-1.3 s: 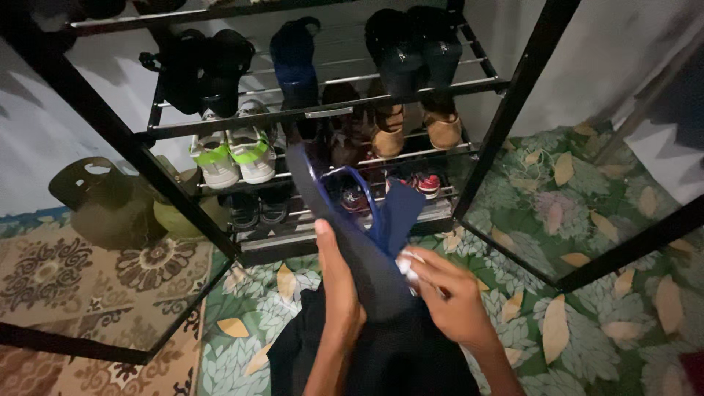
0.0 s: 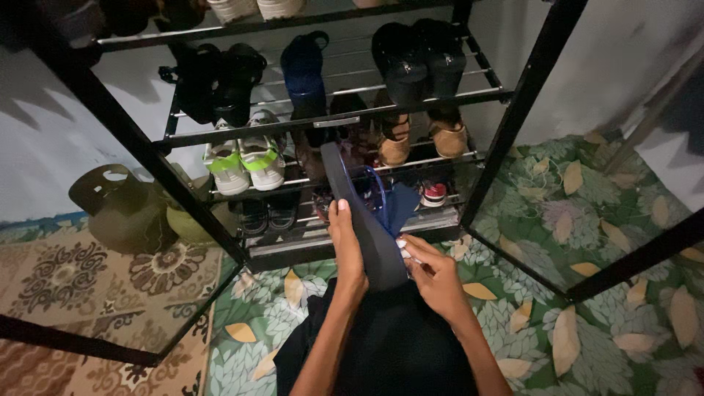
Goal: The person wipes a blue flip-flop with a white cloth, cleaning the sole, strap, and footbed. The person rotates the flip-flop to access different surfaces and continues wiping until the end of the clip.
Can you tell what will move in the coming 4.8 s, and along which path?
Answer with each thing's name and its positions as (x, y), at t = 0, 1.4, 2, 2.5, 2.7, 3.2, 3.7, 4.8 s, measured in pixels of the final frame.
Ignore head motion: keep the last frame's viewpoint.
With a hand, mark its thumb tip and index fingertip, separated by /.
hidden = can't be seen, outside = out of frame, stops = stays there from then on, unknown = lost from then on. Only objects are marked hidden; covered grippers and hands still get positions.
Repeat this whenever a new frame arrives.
blue flip-flop: (370, 220) (365, 215) (395, 229) (388, 224) (388, 224) (376, 222) (384, 218) (384, 220)
white cloth: (404, 249) (418, 282) (434, 270) (426, 286) (423, 275) (417, 264) (422, 281) (419, 272)
left hand: (340, 204)/(337, 201) (348, 199)/(336, 178) (402, 254)/(359, 204) (372, 235)/(353, 200) (394, 249)/(356, 201) (409, 271)/(338, 204) (408, 264)/(360, 199) (407, 262)/(345, 212)
right hand: (409, 260)/(402, 239) (415, 290)/(412, 272) (435, 274)/(436, 258) (423, 292)/(424, 265) (427, 283)/(424, 257) (421, 269)/(418, 246) (425, 297)/(425, 273) (422, 277)/(426, 260)

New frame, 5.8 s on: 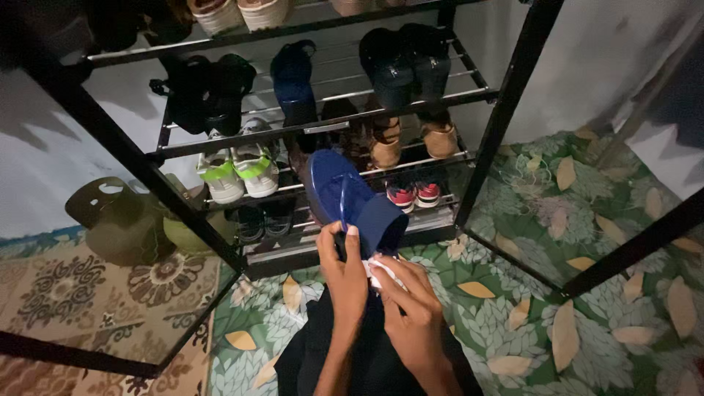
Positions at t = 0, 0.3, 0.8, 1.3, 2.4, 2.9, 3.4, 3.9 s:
blue flip-flop: (355, 215) (348, 218) (361, 232) (374, 250) (414, 294) (407, 274) (401, 256) (395, 249)
white cloth: (378, 272) (380, 262) (405, 254) (407, 185) (418, 198) (439, 226) (431, 204) (403, 168)
left hand: (351, 230)/(344, 226) (336, 231)/(338, 231) (336, 233)/(344, 234) (352, 247)/(354, 252) (398, 291)/(387, 286) (391, 272)/(380, 269) (386, 258)/(373, 257) (378, 248)/(361, 237)
right hand: (385, 286)/(376, 264) (391, 282)/(384, 259) (405, 257)/(408, 237) (408, 199)/(414, 177) (434, 221)/(415, 197) (458, 261)/(433, 226) (435, 227)/(420, 201) (413, 184)/(398, 164)

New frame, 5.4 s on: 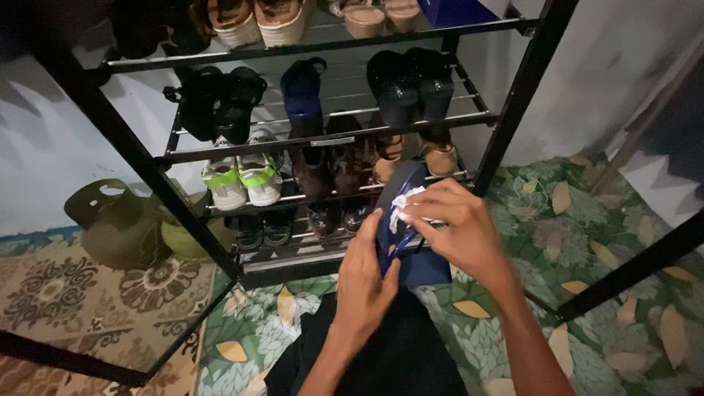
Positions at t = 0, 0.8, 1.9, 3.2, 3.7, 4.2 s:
blue flip-flop: (403, 236) (425, 238) (421, 234) (401, 231) (411, 235) (405, 234)
white cloth: (403, 208) (477, 194) (507, 207) (481, 207) (501, 209) (487, 208)
left hand: (394, 262)/(374, 212) (404, 280)/(370, 261) (389, 289)/(356, 277) (370, 289)/(338, 283) (382, 290)/(348, 285) (383, 286)/(357, 285)
right hand: (410, 221)/(402, 207) (483, 212)/(487, 204) (479, 241)/(484, 240) (452, 258)/(464, 261) (471, 257)/(483, 250) (477, 251)/(485, 247)

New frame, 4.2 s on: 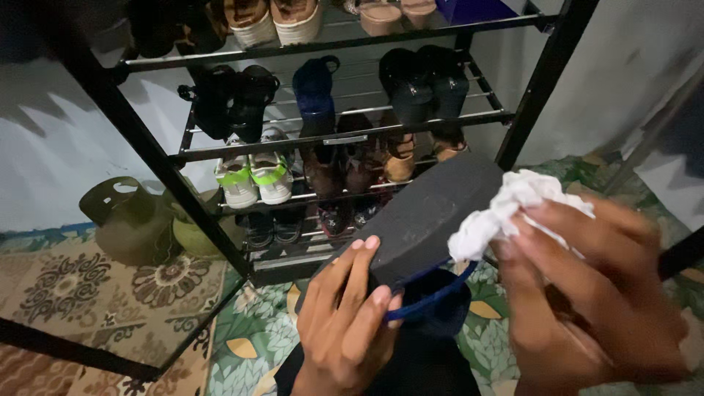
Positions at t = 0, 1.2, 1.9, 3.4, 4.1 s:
blue flip-flop: (424, 236) (401, 244) (409, 243) (387, 217) (394, 222)
white cloth: (509, 211) (473, 200) (447, 199) (415, 177) (425, 174)
left hand: (400, 289)/(376, 287) (373, 266)/(334, 216) (384, 264)/(344, 207) (365, 232)/(335, 184) (372, 238)/(337, 187)
right hand: (498, 255)/(507, 251) (490, 232)/(497, 211) (431, 218)/(444, 168) (425, 232)/(417, 155) (440, 189)/(420, 153)

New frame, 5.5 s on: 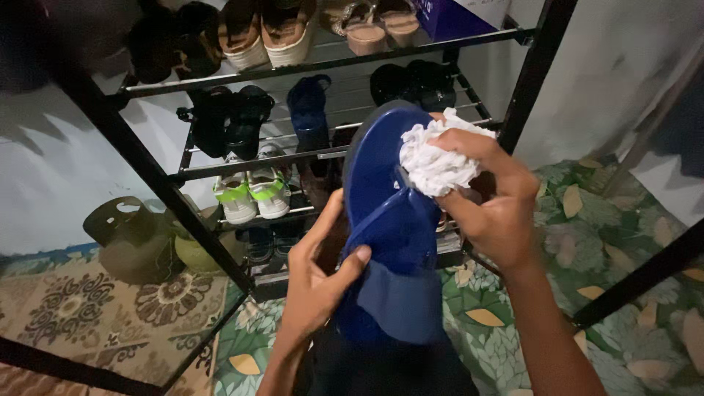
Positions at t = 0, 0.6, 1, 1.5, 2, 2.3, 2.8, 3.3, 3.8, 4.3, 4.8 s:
blue flip-flop: (394, 229) (397, 250) (391, 236) (367, 202) (360, 161) (374, 179) (376, 192) (384, 236) (388, 254) (395, 247) (393, 240)
white cloth: (440, 156) (412, 175) (415, 198) (441, 172) (472, 181) (474, 186) (490, 162) (457, 176) (437, 173) (436, 179) (419, 185)
left hand: (365, 252)/(344, 192) (368, 185)/(360, 154) (356, 186)/(345, 153) (309, 164)/(293, 136) (284, 168)/(265, 163) (313, 187)/(308, 169) (317, 201)/(325, 192) (350, 198)/(347, 182) (378, 216)/(381, 208) (374, 215)/(373, 201) (365, 212)/(365, 194)
right hand: (428, 183)/(434, 136) (406, 200)/(401, 166) (420, 218)/(398, 199) (450, 189)/(445, 163) (474, 188)/(474, 157) (464, 196)/(470, 172) (473, 189)/(491, 117) (453, 205)/(449, 153) (431, 205)/(447, 150) (457, 190)/(436, 172) (447, 198)/(417, 184)

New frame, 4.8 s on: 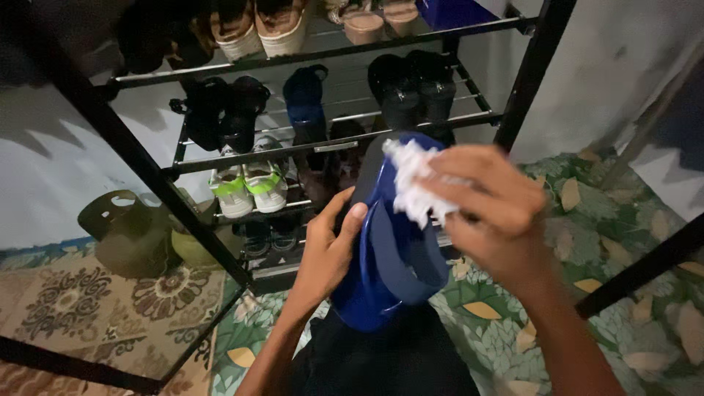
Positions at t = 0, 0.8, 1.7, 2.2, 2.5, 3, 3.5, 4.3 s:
blue flip-flop: (391, 236) (375, 223) (352, 226) (358, 227) (359, 224) (376, 234) (399, 233) (383, 221)
white cloth: (416, 181) (403, 230) (385, 266) (354, 270) (369, 273) (375, 265) (391, 273) (416, 268)
left hand: (362, 208)/(363, 190) (353, 199)/(344, 187) (310, 195)/(340, 211) (318, 201)/(340, 202) (319, 199)/(337, 199) (334, 214)/(361, 217) (357, 212)/(369, 211) (341, 196)/(363, 211)
right hand: (445, 195)/(414, 181) (396, 239)/(383, 222) (393, 268)/(385, 246) (374, 275)/(363, 261) (392, 281)/(374, 266) (386, 269)/(383, 251) (402, 275)/(393, 253) (420, 280)/(416, 257)

